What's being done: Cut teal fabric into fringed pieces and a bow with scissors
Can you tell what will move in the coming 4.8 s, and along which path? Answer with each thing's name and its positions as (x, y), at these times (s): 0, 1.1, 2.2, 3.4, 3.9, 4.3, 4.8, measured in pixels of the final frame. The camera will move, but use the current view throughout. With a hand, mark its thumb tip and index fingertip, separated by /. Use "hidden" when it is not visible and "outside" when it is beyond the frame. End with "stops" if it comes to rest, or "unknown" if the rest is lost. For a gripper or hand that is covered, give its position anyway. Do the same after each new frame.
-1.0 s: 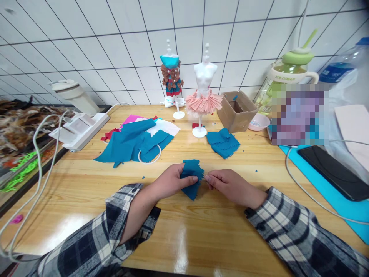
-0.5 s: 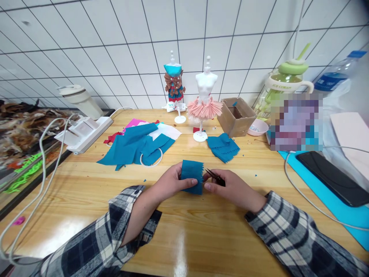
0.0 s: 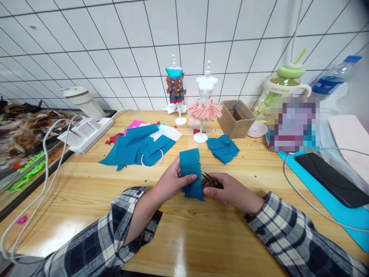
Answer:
black thread snips: (213, 181) (216, 175) (216, 171) (211, 178) stops
left hand: (199, 177)/(196, 158) (199, 174)/(202, 166) (202, 180)/(202, 179) (202, 179)/(199, 181) (202, 179)/(200, 182) (202, 179)/(199, 182) (201, 178)/(198, 184)
right hand: (202, 192)/(201, 188) (202, 180)/(206, 181) (209, 170)/(204, 172) (208, 174)/(211, 188) (207, 175)/(211, 188) stops

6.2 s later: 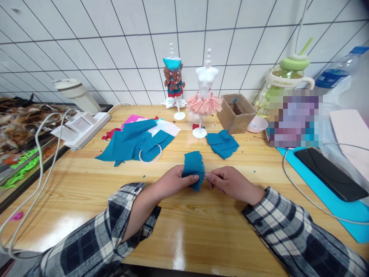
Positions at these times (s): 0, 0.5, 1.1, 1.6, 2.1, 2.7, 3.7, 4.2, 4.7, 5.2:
black thread snips: (209, 178) (209, 177) (208, 177) (208, 176) (208, 170) (206, 175) (206, 176) stops
left hand: (201, 178)/(198, 184) (201, 175)/(198, 181) (201, 176)/(198, 181) (201, 175)/(197, 181) (198, 171)/(194, 175) (199, 171)/(195, 174) (201, 174)/(196, 176) (200, 174)/(196, 177) (201, 177)/(196, 179) (201, 179)/(198, 181)
right hand: (204, 174)/(211, 189) (206, 171)/(210, 187) (205, 172)/(211, 187) (204, 170)/(211, 186) (209, 164)/(210, 181) (203, 172)/(208, 183) (202, 173)/(210, 186) (203, 173)/(212, 186) (204, 174)/(211, 189) (203, 176)/(210, 190)

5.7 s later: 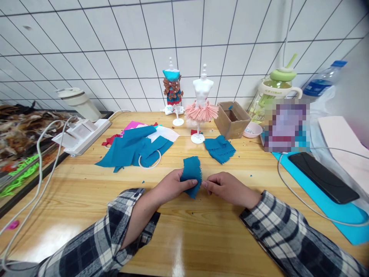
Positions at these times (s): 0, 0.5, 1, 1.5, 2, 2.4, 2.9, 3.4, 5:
teal fringed fabric strip: (192, 174) (191, 173) (191, 173) (192, 173) (192, 173) (191, 172) (174, 155) (171, 154) (183, 176)
black thread snips: (204, 184) (203, 183) (204, 182) (203, 182) (204, 183) (204, 180) (207, 220) (229, 159) (231, 170)
left hand: (199, 183)/(196, 186) (198, 180)/(194, 182) (198, 180)/(195, 182) (199, 181)/(195, 183) (199, 181)/(195, 183) (197, 177)/(195, 178) (183, 160)/(177, 151) (177, 161)/(170, 156) (167, 191)/(193, 176)
right hand: (201, 182)/(209, 195) (202, 181)/(210, 194) (201, 179)/(209, 192) (201, 180)/(209, 193) (201, 181)/(209, 193) (203, 178)/(211, 192) (199, 222)/(199, 242) (218, 160)/(215, 169) (198, 155)/(181, 165)

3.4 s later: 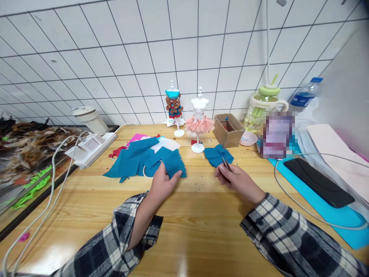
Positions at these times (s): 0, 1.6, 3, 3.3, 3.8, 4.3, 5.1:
teal fringed fabric strip: (174, 164) (186, 184) (179, 172) (189, 169) (188, 171) (188, 172) (190, 174)
black thread snips: (227, 166) (229, 177) (235, 174) (238, 176) stops
left hand: (179, 170)/(173, 165) (172, 198)/(195, 183) (164, 169)/(166, 160) (184, 180)/(191, 172) (185, 183)/(190, 178) (186, 183)/(190, 179) (187, 188)/(192, 183)
right hand: (217, 168)/(215, 176) (198, 164)/(183, 173) (234, 176)/(233, 175) (214, 188)/(212, 193) (205, 195)/(198, 194) (210, 190)/(209, 195) (212, 161)/(203, 150)

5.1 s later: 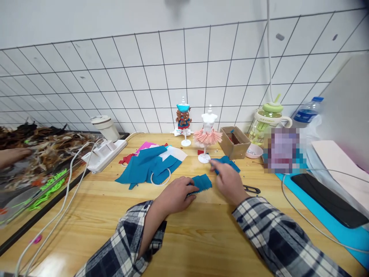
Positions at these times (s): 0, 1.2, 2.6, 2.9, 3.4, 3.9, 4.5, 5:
teal fringed fabric strip: (198, 183) (215, 193) (230, 175) (225, 179) (228, 167) (236, 163) (239, 166) (239, 166)
thin white tape roll: (161, 176) (161, 176) (163, 176) (162, 170) (158, 158) (161, 164) (199, 185) (196, 183)
left hand: (195, 197)/(200, 192) (203, 204)/(200, 206) (169, 180)/(163, 178) (164, 175)/(162, 176) (163, 162)/(161, 161) (171, 166)/(169, 159) (199, 200)/(205, 202) (198, 198)/(199, 201)
right hand: (220, 172)/(211, 160) (223, 173)/(221, 165) (244, 163)/(248, 154) (227, 177)/(230, 173) (237, 167)/(233, 161) (236, 168)/(235, 168) (205, 191)/(202, 174) (205, 192)/(203, 185)

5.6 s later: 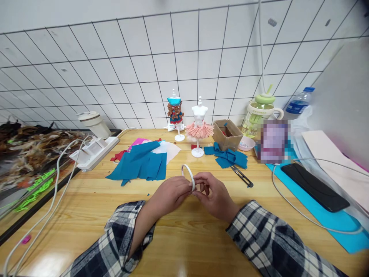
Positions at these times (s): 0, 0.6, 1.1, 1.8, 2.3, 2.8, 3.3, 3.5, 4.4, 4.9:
thin white tape roll: (189, 178) (190, 177) (190, 178) (190, 179) (190, 178) (195, 179) (197, 180) (197, 180) (195, 178) (188, 176)
right hand: (195, 191)/(194, 178) (196, 193)/(196, 176) (196, 193)/(195, 181) (196, 193)/(197, 179) (196, 193)/(194, 182) (198, 190)/(197, 179) (201, 187)/(201, 171) (202, 186)/(200, 173) (197, 190)/(197, 173) (198, 187)/(197, 179)

